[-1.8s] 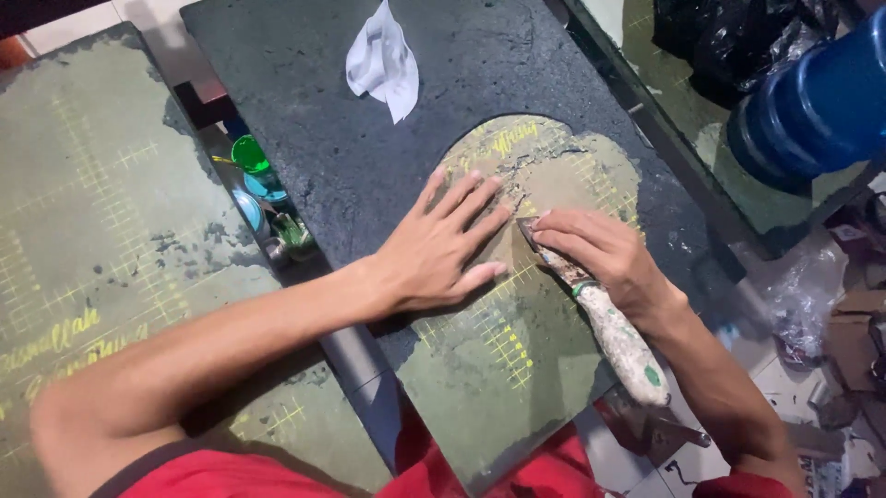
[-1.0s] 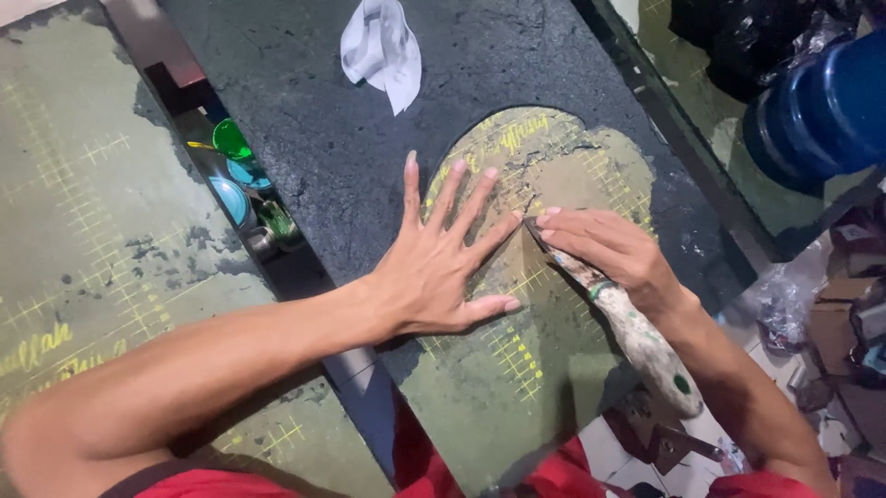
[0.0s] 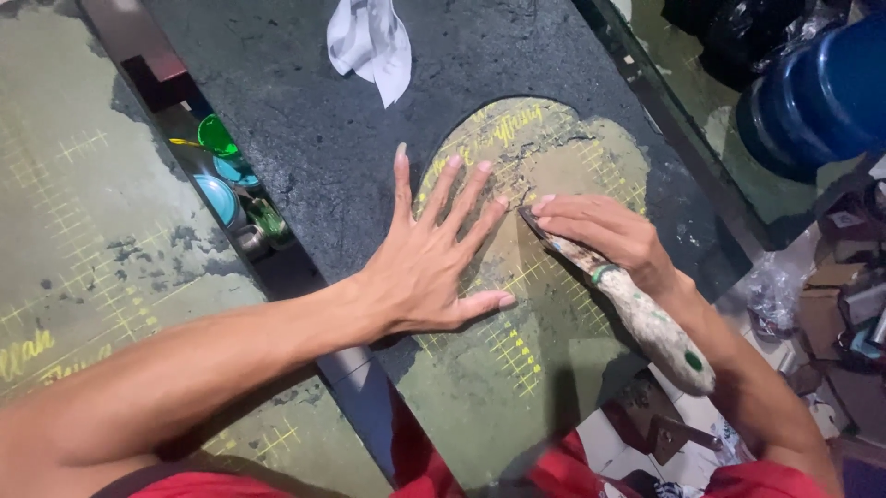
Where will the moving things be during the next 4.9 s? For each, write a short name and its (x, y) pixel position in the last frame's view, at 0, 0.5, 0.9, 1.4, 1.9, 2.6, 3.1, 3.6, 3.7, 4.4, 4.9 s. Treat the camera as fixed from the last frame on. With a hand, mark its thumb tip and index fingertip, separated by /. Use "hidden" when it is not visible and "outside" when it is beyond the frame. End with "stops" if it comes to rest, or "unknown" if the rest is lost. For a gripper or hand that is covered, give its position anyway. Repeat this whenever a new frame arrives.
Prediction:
putty knife with paint-stained white handle: (626, 297) (631, 297) (628, 290) (626, 283) (632, 292) (626, 299) (610, 295) (624, 299) (617, 299) (642, 272) (635, 263)
left hand: (513, 303)/(511, 193) (514, 304)/(523, 211) (514, 305)/(522, 208) (513, 300)/(519, 208) (515, 299)/(517, 207) (514, 296)/(497, 191) (514, 296)/(496, 188) (515, 298)/(497, 191) stops
right hand: (575, 244)/(542, 226) (581, 255)/(548, 229) (572, 256)/(541, 223) (577, 247)/(543, 220) (575, 259)/(546, 229) (572, 260)/(538, 235) (557, 242)/(523, 229) (570, 251)/(536, 231) (569, 243)/(531, 232) (583, 238)/(542, 223) (571, 247)/(535, 216)

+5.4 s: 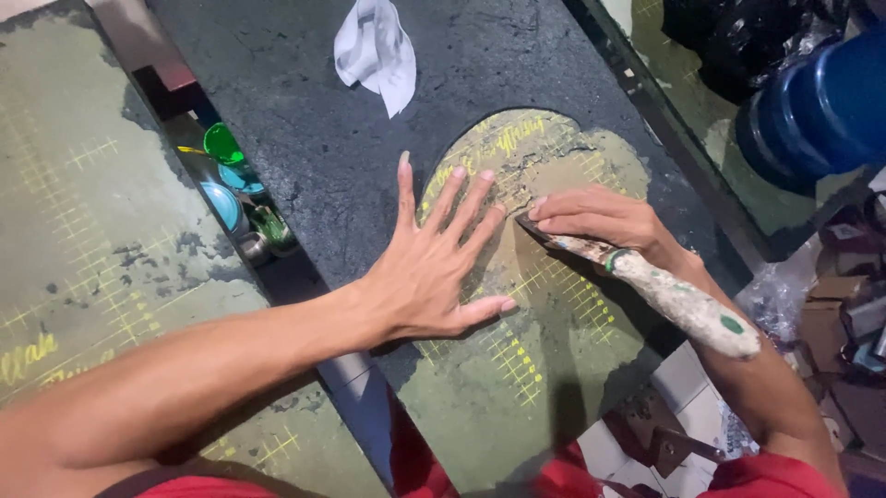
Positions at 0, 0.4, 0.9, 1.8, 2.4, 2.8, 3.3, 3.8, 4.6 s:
putty knife with paint-stained white handle: (642, 277) (634, 277) (628, 288) (622, 290) (608, 306) (610, 308) (600, 301) (603, 307) (605, 307)
right hand: (578, 258)/(541, 229) (577, 251)/(534, 229) (567, 254)/(529, 232) (558, 241)/(526, 226) (551, 248)/(524, 228) (556, 248)/(530, 228) (544, 239)/(525, 221) (549, 260)/(531, 228) (557, 247)/(536, 224)

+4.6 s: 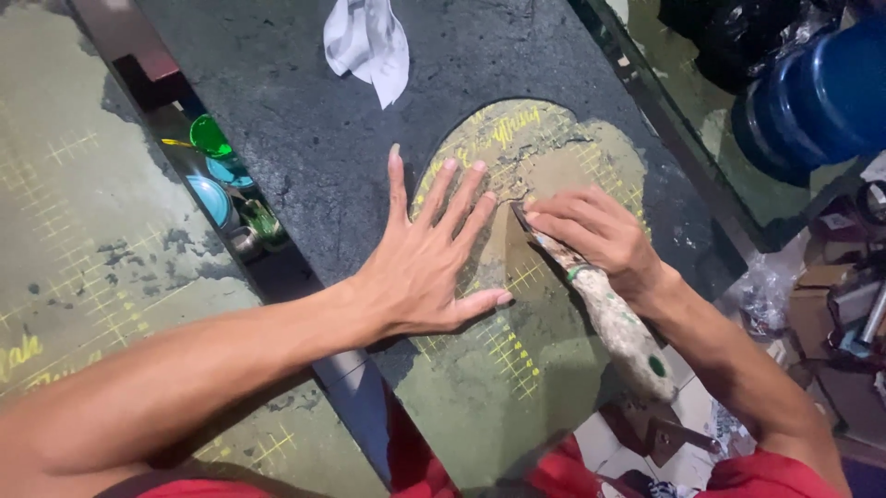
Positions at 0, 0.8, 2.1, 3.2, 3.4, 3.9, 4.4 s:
putty knife with paint-stained white handle: (602, 302) (622, 287) (651, 249) (666, 227) (658, 230) (664, 227) (653, 232)
right hand: (554, 241)/(532, 217) (564, 234)/(538, 214) (591, 239)/(559, 208) (598, 215)/(560, 203) (590, 225)/(555, 204) (585, 215)/(556, 203) (587, 233)/(550, 204)

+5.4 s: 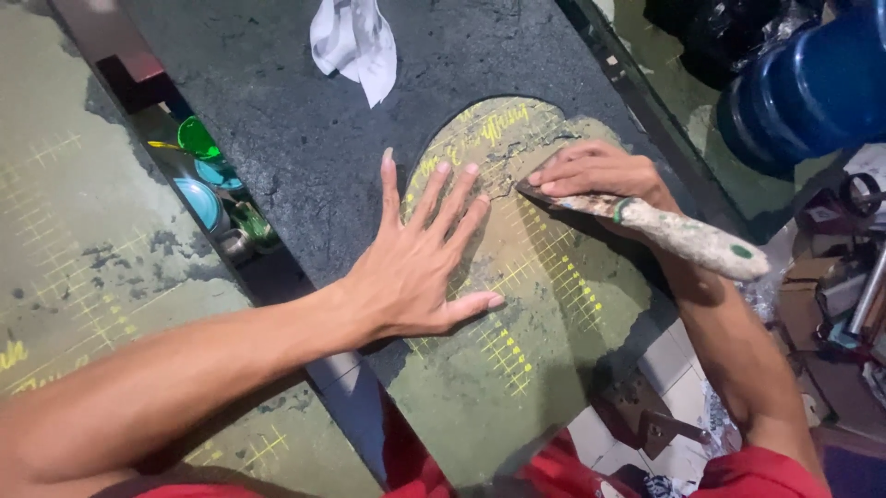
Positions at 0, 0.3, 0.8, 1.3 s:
right hand: (576, 217)/(540, 193) (572, 215)/(539, 193) (564, 204)/(538, 192) (572, 209)/(543, 194)

